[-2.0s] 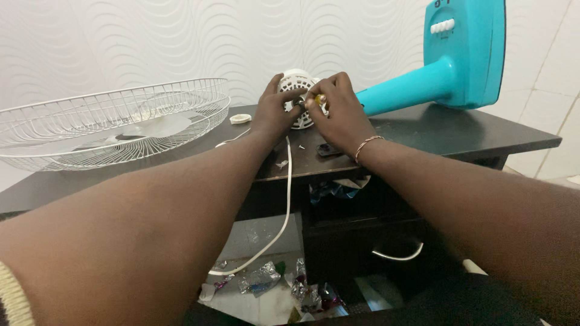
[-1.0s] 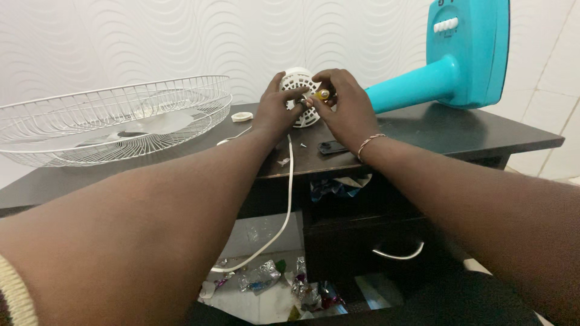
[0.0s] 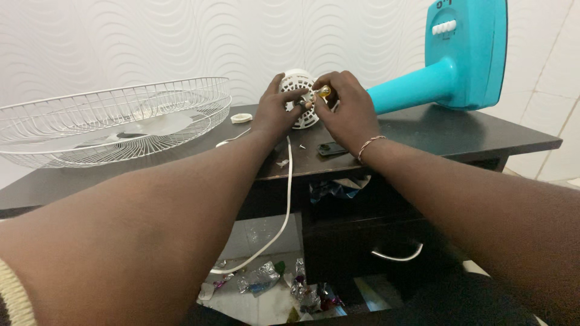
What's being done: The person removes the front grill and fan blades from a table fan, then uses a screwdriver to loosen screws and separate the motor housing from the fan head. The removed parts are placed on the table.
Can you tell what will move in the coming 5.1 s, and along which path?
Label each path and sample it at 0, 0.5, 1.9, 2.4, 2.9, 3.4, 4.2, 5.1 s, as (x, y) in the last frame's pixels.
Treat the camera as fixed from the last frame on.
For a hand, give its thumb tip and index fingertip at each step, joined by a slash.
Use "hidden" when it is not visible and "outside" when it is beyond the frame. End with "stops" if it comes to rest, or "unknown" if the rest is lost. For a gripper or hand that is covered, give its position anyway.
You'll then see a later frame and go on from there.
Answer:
yellow-handled screwdriver: (323, 92) (324, 102) (330, 87) (333, 92) (331, 94) (332, 96) (327, 108) (324, 105)
left hand: (309, 107)/(306, 91) (309, 107)/(306, 90) (303, 111)/(298, 93) (304, 112)/(298, 103) (305, 111)/(300, 102) (309, 108)/(303, 103) (317, 109)/(293, 111) (319, 104)/(295, 111)
right hand: (316, 99)/(318, 89) (309, 101)/(320, 88) (310, 89)/(321, 81) (318, 94)/(322, 90) (316, 97)/(320, 90) (319, 96)/(327, 87) (322, 113)/(317, 107) (320, 112)/(311, 110)

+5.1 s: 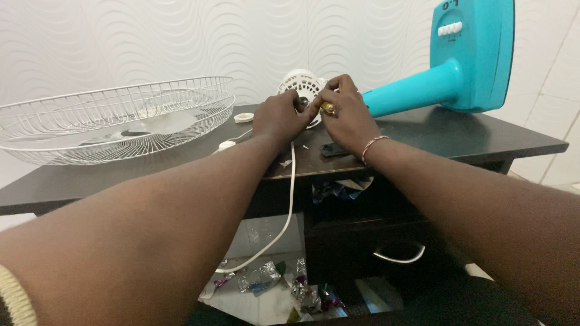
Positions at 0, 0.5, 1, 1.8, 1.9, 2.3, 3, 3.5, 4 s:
yellow-handled screwdriver: (327, 107) (326, 98) (344, 96) stops
left hand: (322, 105)/(298, 112) (317, 109)/(298, 110) (315, 115)/(306, 87) (327, 100)/(312, 97) (320, 101)/(311, 94) (310, 95)/(313, 91) (310, 103)/(307, 92) (310, 101)/(309, 91) (308, 97)/(311, 95)
right hand: (324, 114)/(315, 111) (322, 108)/(316, 99) (346, 102)/(333, 105) (349, 101)/(338, 97) stops

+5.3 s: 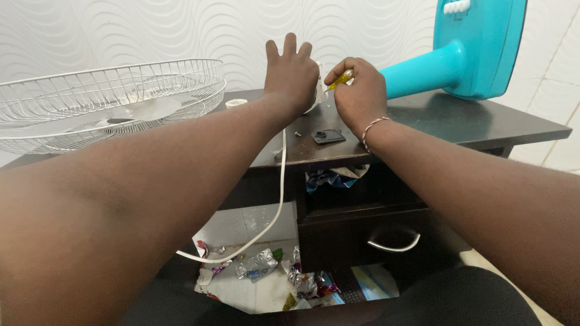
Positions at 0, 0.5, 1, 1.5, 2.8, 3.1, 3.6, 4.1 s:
yellow-handled screwdriver: (341, 80) (341, 80) (340, 80) (340, 80) (337, 77) (324, 84) (307, 102) (300, 97)
left hand: (305, 84)/(303, 77) (305, 88)/(300, 79) (310, 78)/(303, 72) (273, 76)/(266, 77) (281, 98)/(278, 85) (288, 99)/(281, 96) (296, 106)/(288, 109) (299, 87)/(296, 106)
right hand: (345, 89)/(332, 84) (346, 89)/(332, 84) (345, 86)/(331, 83) (345, 89)/(330, 84) (328, 84)/(328, 79) (315, 91)/(324, 80) (313, 92)/(316, 92) (298, 100)/(301, 90)

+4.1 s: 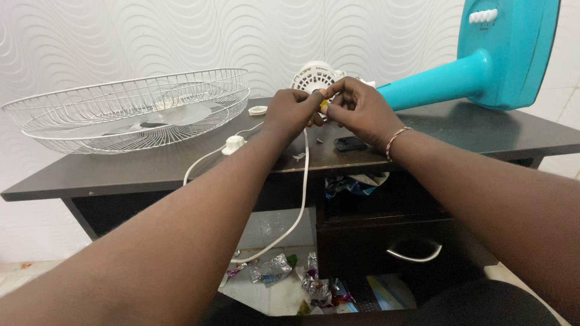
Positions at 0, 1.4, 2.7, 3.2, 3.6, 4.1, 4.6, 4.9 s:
yellow-handled screwdriver: (324, 105) (340, 101) (342, 107) (339, 107) (340, 106) (341, 111) (335, 114) (331, 110)
left hand: (323, 95)/(319, 113) (307, 104)/(300, 99) (312, 120)/(288, 85) (312, 120)/(289, 86) (312, 121)/(289, 87) (313, 119)/(289, 85) stops
right hand: (322, 108)/(325, 98) (328, 106)/(336, 97) (326, 108)/(330, 108) (324, 112)/(327, 103) (326, 112)/(330, 104) (327, 109)/(341, 116) (328, 120)/(337, 114) (318, 117)/(323, 109)

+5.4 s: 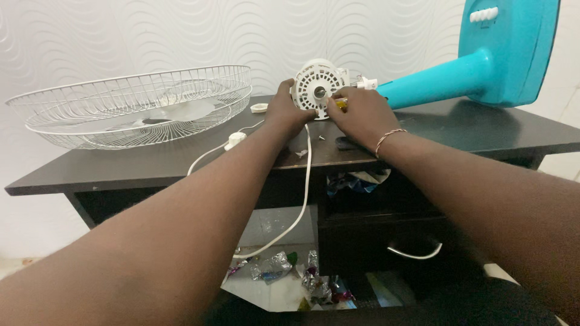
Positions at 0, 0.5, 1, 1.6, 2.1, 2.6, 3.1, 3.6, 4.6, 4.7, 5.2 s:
yellow-handled screwdriver: (340, 104) (334, 107) (323, 108) (313, 108) (315, 107) (323, 110) (315, 107) (316, 124) (319, 113) (320, 117) (315, 109)
left hand: (316, 114)/(291, 82) (314, 113)/(291, 82) (345, 107)/(319, 106) (325, 110)/(308, 104) (325, 109)/(313, 101) (330, 106)/(322, 97) (328, 108)/(313, 93) (330, 115)/(325, 65) (327, 107)/(324, 58) (327, 106)/(325, 59) (321, 106)/(322, 56)
right hand: (328, 103)/(336, 102) (326, 112)/(328, 101) (327, 118)/(329, 100) (336, 102)/(335, 76) (327, 92)/(320, 88) (331, 84)/(337, 82) (330, 85)/(334, 83) (326, 88)/(330, 85) (332, 110)/(320, 83) (327, 104)/(316, 85) (324, 118)/(319, 96)

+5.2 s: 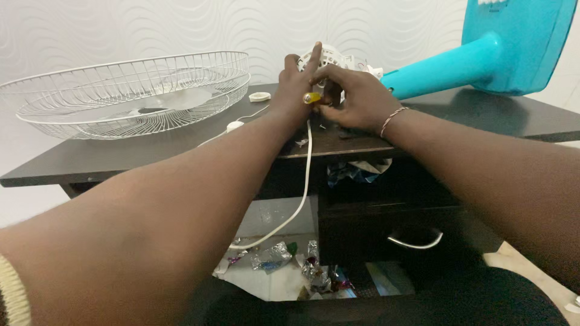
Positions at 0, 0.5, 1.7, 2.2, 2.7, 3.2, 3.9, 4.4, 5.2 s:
yellow-handled screwdriver: (313, 98) (319, 80) (333, 78) (340, 76) (343, 77) (348, 73) (372, 57) (394, 49) (414, 46)
turquoise table fan with white motor head: (440, 69) (441, 69) (444, 67) (439, 66) (438, 66) (441, 66) (429, 62) (418, 58) (408, 50)
white rear motor cover: hidden hidden (319, 47) (315, 49) (313, 49) (310, 50) (304, 58) (302, 65) (297, 68)
left hand: (318, 96)/(320, 43) (320, 98)/(312, 42) (298, 77)/(295, 68) (297, 73)/(292, 69) (298, 76)/(294, 72) (298, 78)/(293, 73) (297, 80)/(291, 67) (288, 80)/(286, 78) (278, 78)/(278, 78)
right hand: (322, 108)/(316, 85) (316, 99)/(325, 80) (317, 87)/(341, 94) (333, 84)/(349, 101) (333, 84)/(347, 94) (332, 75)/(339, 104) (355, 66)/(348, 92) (373, 57)/(363, 78) (389, 50)/(378, 68)

